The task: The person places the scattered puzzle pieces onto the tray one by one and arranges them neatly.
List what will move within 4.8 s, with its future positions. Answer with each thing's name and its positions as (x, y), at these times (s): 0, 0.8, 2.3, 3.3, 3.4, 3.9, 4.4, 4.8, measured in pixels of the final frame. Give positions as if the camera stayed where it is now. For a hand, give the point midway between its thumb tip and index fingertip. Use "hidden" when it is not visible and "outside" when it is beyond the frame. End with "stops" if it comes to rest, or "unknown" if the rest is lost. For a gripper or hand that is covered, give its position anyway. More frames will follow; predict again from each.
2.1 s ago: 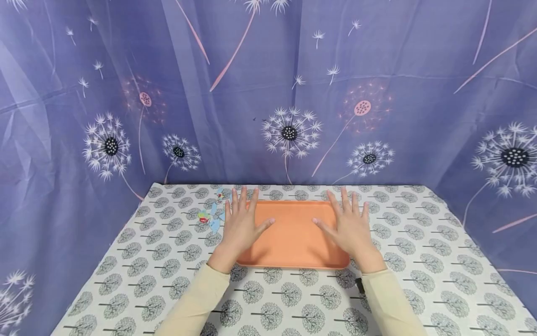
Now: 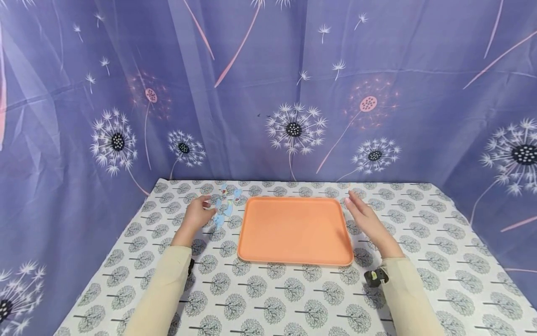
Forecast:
light blue puzzle piece: (219, 220) (219, 220) (218, 220) (250, 202) (257, 201) (293, 200) (319, 202) (326, 204)
left hand: (216, 203) (218, 217) (219, 219) (250, 200) (257, 198) (292, 198) (319, 200) (327, 203)
right hand: (352, 194) (349, 213) (346, 218) stops

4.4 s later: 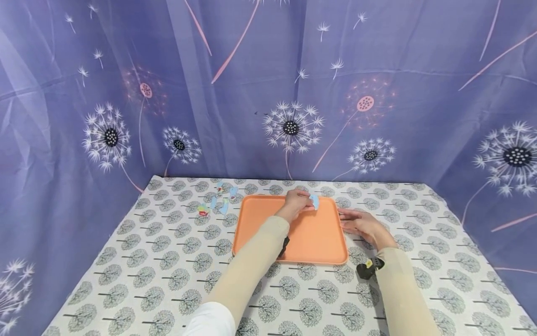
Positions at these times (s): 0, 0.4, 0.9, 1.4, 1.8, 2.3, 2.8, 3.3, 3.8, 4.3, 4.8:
light blue puzzle piece: (315, 201) (322, 203) (324, 208) stops
left hand: (315, 199) (323, 202) (325, 205) (325, 206) (322, 206) (309, 196) (288, 188) (260, 185) (234, 191) (224, 199) (225, 203)

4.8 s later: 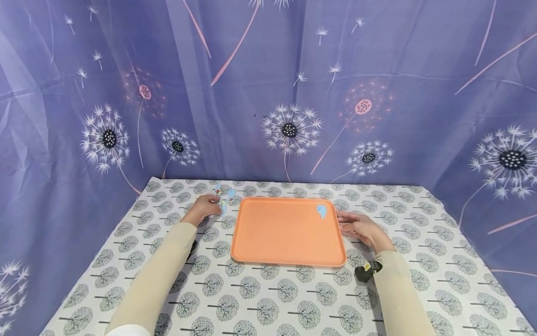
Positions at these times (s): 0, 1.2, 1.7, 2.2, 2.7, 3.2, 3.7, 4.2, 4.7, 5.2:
curved blue and green puzzle piece: (223, 210) (223, 204) (223, 204) (241, 198) (271, 197) (293, 201) (307, 206) (311, 210) stops
left hand: (224, 205) (225, 205) (224, 201) (242, 194) (271, 194) (294, 199) (308, 206) (311, 210) stops

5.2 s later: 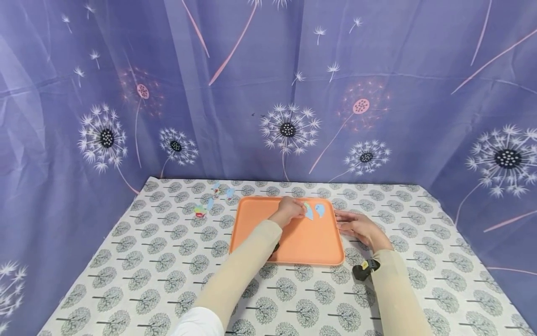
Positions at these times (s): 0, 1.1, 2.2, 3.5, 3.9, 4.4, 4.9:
green and red puzzle piece: (201, 212) (201, 212) (201, 212) (201, 212) (203, 209) (215, 203) (239, 197)
left hand: (308, 210) (264, 189) (199, 204) (203, 210) (204, 206) (216, 201) (239, 194)

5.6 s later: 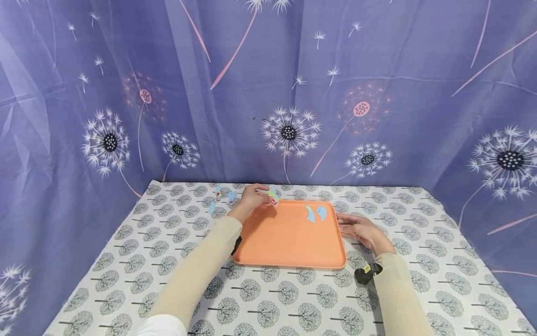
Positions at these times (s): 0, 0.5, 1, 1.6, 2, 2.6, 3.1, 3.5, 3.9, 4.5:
green and red puzzle piece: (274, 198) (287, 202) (295, 207) (298, 212) stops
left hand: (274, 195) (287, 198) (297, 205) (300, 210) (299, 210) (295, 209) (280, 197) (256, 187) (230, 189) (211, 202)

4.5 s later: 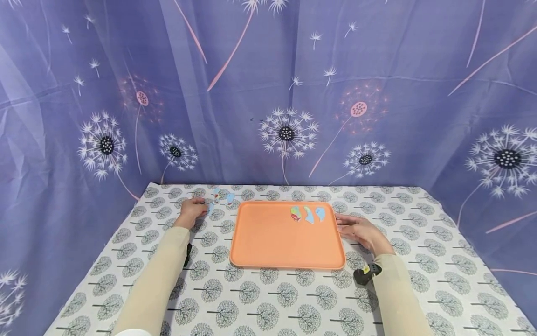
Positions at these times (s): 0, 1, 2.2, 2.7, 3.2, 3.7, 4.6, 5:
narrow light blue puzzle piece: (211, 207) (212, 206) (239, 199) (264, 198) (279, 203) (284, 210) stops
left hand: (209, 204) (215, 208) (240, 197) (265, 197) (281, 202) (285, 209) stops

